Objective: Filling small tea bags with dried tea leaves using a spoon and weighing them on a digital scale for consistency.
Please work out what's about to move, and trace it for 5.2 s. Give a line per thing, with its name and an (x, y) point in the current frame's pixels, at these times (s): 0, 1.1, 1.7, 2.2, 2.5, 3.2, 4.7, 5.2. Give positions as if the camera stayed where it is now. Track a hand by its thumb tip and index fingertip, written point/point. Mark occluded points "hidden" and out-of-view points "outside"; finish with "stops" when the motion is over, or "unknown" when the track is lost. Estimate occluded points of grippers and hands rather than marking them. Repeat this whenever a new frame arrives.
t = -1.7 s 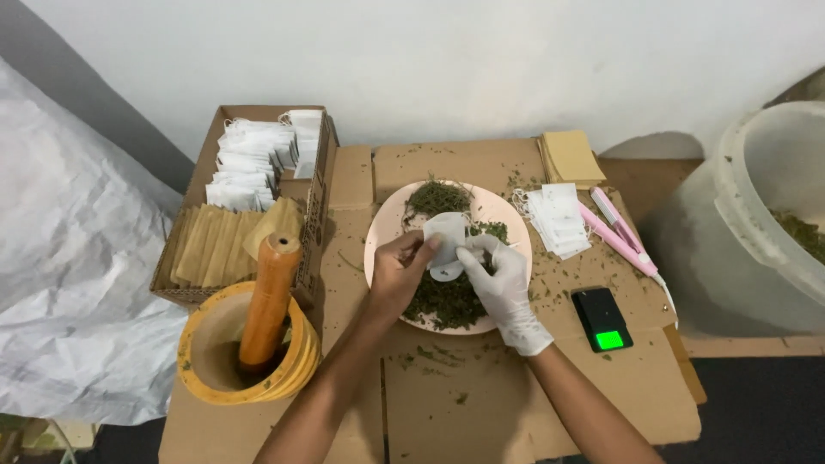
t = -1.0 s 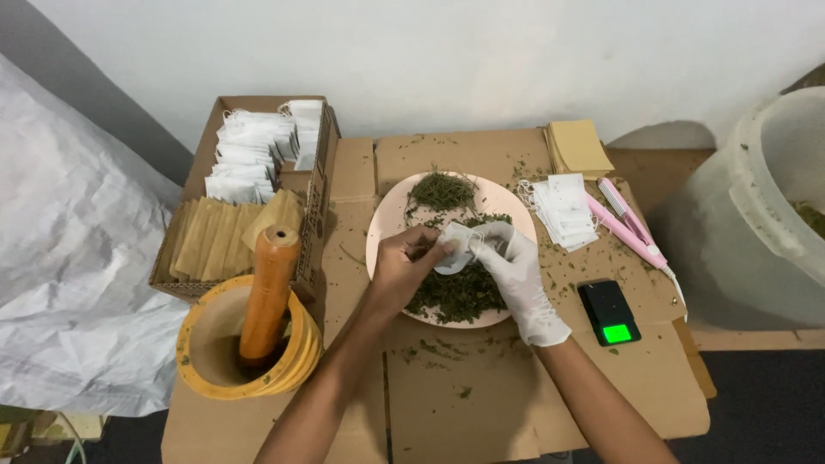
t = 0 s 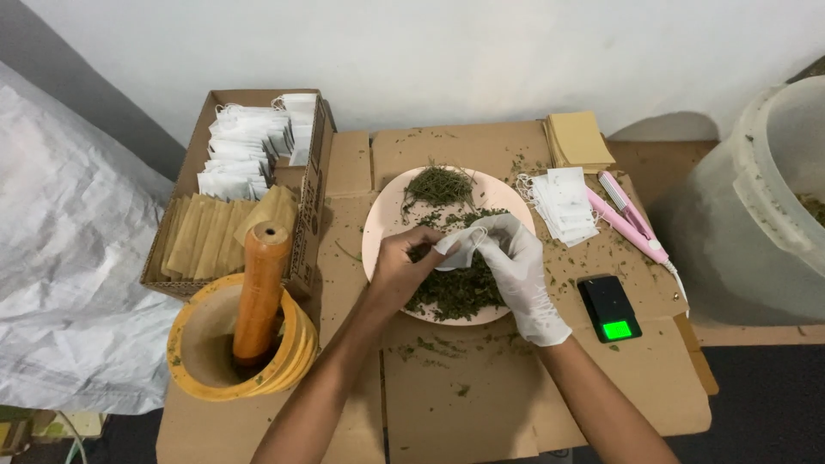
white tea bag: (458, 249) (577, 263) (612, 285) stops
left hand: (451, 237)/(456, 244) (553, 252)/(552, 261) (591, 272)/(585, 278) (586, 267)/(581, 268) (589, 265)/(582, 270) (591, 270)/(585, 271) (589, 272)/(585, 278) (588, 270)/(585, 270)
right hand: (477, 231)/(477, 228) (612, 264)/(623, 254) (650, 290)/(655, 287) (662, 290)/(661, 287) (663, 290)/(661, 288) (667, 290)/(660, 290) (663, 290)/(657, 291) (656, 291)/(658, 283)

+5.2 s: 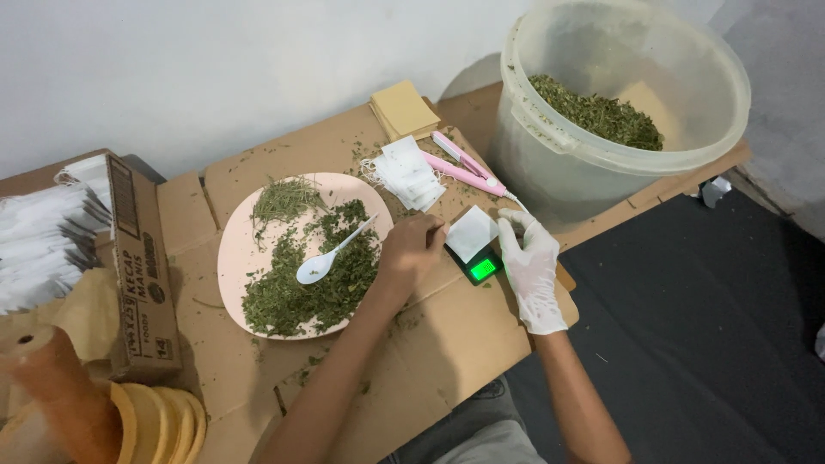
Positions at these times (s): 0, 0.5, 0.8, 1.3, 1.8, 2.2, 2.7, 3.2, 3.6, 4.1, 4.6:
white tea bag: (472, 233) (465, 223) (359, 254) (259, 260) (240, 275) (277, 269) (252, 278) (247, 260) (255, 252) (258, 249) (263, 248)
white plastic spoon: (327, 259) (327, 259) (328, 259) (329, 259) (310, 229) (295, 234) (289, 242) (292, 232) stops
left hand: (443, 227)/(444, 227) (435, 231)/(423, 190) (334, 235)/(351, 244) (244, 255)/(241, 260) (236, 252)/(241, 270) (273, 272)/(272, 282) (250, 266)/(260, 259) (222, 265)/(228, 243) (249, 271)/(244, 251) (239, 266)/(245, 264) (244, 263)/(249, 257)
right hand: (502, 223)/(502, 214) (478, 223)/(481, 192) (371, 235)/(367, 202) (344, 247)/(349, 244) (340, 227)/(336, 221) (332, 218)/(321, 218) (330, 234)/(318, 230) (324, 232)/(316, 226) (335, 230)/(331, 220) (327, 236)/(311, 225) (334, 237)/(316, 223)

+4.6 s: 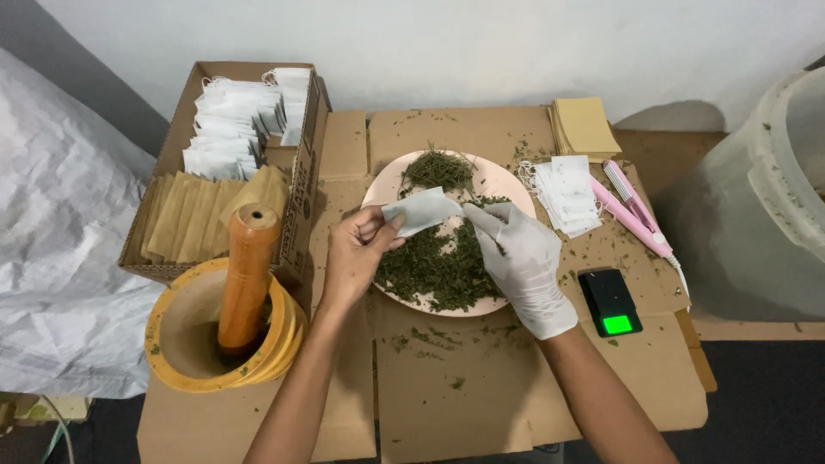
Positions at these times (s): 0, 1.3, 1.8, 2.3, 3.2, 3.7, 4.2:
white tea bag: (418, 211) (413, 214) (416, 216) (422, 225) (420, 198) (434, 218) (463, 250)
white plastic spoon: (451, 208) (451, 207) (451, 217) (453, 224) (454, 239) stops
left hand: (400, 219)/(403, 215) (396, 220)/(398, 214) (396, 215)/(398, 206) (404, 216)/(405, 207) (390, 209)/(394, 208) (449, 237)/(446, 232) (465, 237)/(468, 233)
right hand: (486, 228)/(474, 208) (481, 219)/(472, 212) (474, 224)/(465, 214) (473, 229)/(460, 224) (467, 236)/(471, 225) (460, 225)/(462, 214) (480, 250)/(481, 234)

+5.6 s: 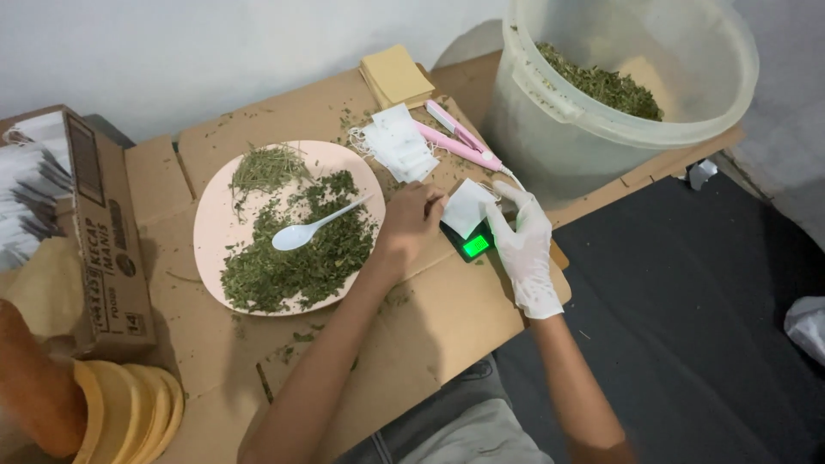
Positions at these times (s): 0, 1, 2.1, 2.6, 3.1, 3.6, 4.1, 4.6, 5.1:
white tea bag: (467, 208) (467, 208) (245, 225) (207, 241) (257, 247) (229, 224) (252, 219) stops
white plastic spoon: (309, 229) (309, 229) (309, 229) (301, 204) (275, 206) (287, 205) (297, 203) (294, 209) (292, 211)
left hand: (442, 198)/(444, 199) (445, 200)/(444, 203) (228, 223)/(236, 232) (201, 218)/(212, 232) (259, 245)/(262, 245) (230, 240)/(220, 217) (241, 234)/(242, 220) (235, 229)/(242, 221) (234, 231)/(239, 227)
right hand: (489, 205)/(497, 184) (493, 207)/(496, 189) (316, 218)/(310, 201) (327, 204)/(321, 194) (304, 196)/(302, 197) (310, 206)/(308, 202) (309, 210)/(302, 202) (299, 211)/(292, 209) (295, 211)/(289, 209)

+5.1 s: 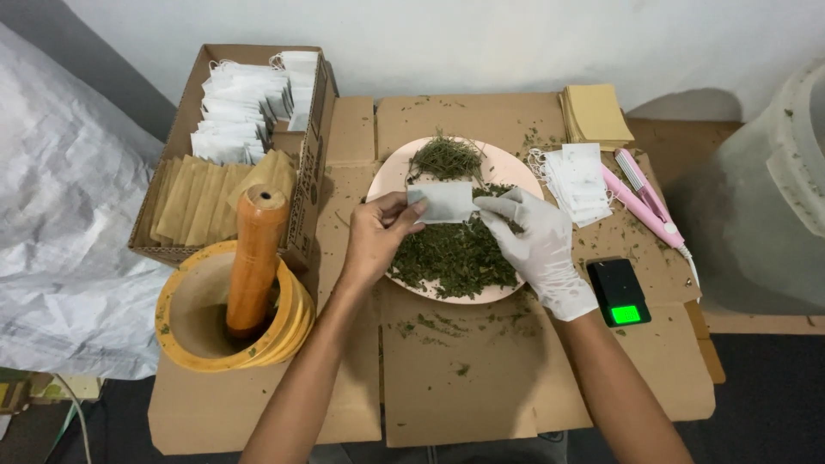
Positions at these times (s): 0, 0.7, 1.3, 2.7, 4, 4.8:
white tea bag: (440, 202) (408, 177) (457, 187) (635, 267) (633, 269) (651, 216)
white plastic spoon: (473, 206) (472, 185) hidden (474, 221) stops
left hand: (424, 205)/(426, 202) (394, 186)/(397, 180) (468, 228)/(457, 198) (619, 249)/(619, 245) (616, 250)/(609, 246) (654, 228)/(677, 202)
right hand: (481, 209)/(476, 204) (504, 198)/(503, 188) (490, 206)/(493, 187) (663, 275)/(673, 264) (670, 277)/(681, 264) (659, 225)/(694, 190)

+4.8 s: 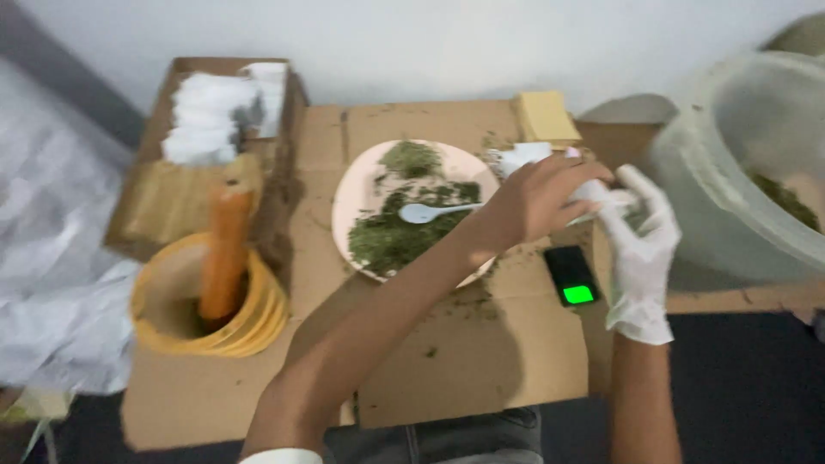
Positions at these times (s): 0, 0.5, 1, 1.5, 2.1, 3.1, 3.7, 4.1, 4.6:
white tea bag: (590, 196) (397, 58) (190, 107) (195, 134) (203, 139) hidden hidden hidden hidden
white tea bag: hidden hidden hidden hidden hidden hidden (535, 175) (553, 180) (494, 180)
left hand: (593, 206)/(609, 182) (390, 28)/(390, 15) (177, 109)/(169, 75) (169, 138)/(177, 120) (186, 144)/(193, 139) (395, 292)/(392, 276) (522, 209)/(541, 182) (544, 199)/(558, 154) (486, 186)/(481, 178)
right hand: (597, 203)/(624, 171) (421, 83)/(425, 76) (218, 97)/(216, 98) (204, 137)/(215, 135) (199, 145)/(218, 152) (404, 238)/(411, 237) (549, 198)/(541, 177) (566, 185)/(565, 168) (513, 184)/(522, 159)

